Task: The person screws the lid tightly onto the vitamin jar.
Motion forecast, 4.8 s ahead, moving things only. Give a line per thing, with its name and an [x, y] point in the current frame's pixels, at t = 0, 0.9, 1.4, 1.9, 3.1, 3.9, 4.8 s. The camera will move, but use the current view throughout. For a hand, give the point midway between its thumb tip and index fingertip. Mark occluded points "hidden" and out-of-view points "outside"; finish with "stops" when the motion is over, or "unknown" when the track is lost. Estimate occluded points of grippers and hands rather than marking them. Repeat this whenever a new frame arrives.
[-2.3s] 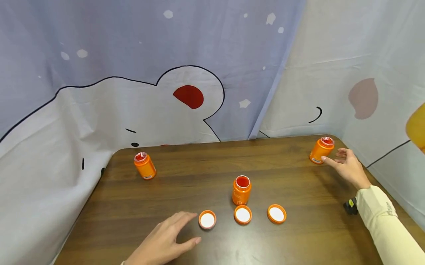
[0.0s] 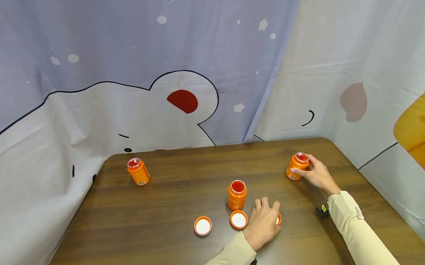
orange vitamin jar: [297, 166] [281, 180] [272, 188] [271, 190] [273, 186] hidden [271, 195]
orange jar lid with white lining: [278, 219] [278, 219] [275, 221] [273, 223] [285, 208] [279, 189] [276, 186]
left hand: [276, 217] [270, 220] [272, 221] [270, 217] [288, 207] [278, 189] [273, 182]
right hand: [293, 163] [276, 180] [268, 188] [267, 192] stops

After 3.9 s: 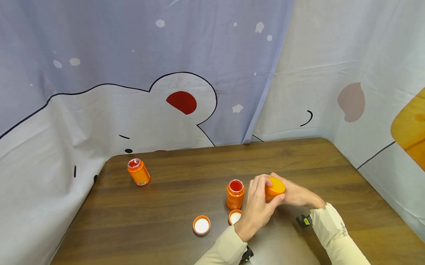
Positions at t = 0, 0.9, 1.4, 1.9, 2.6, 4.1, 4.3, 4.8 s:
left hand: [275, 188] [270, 182] [271, 183] [271, 182] stops

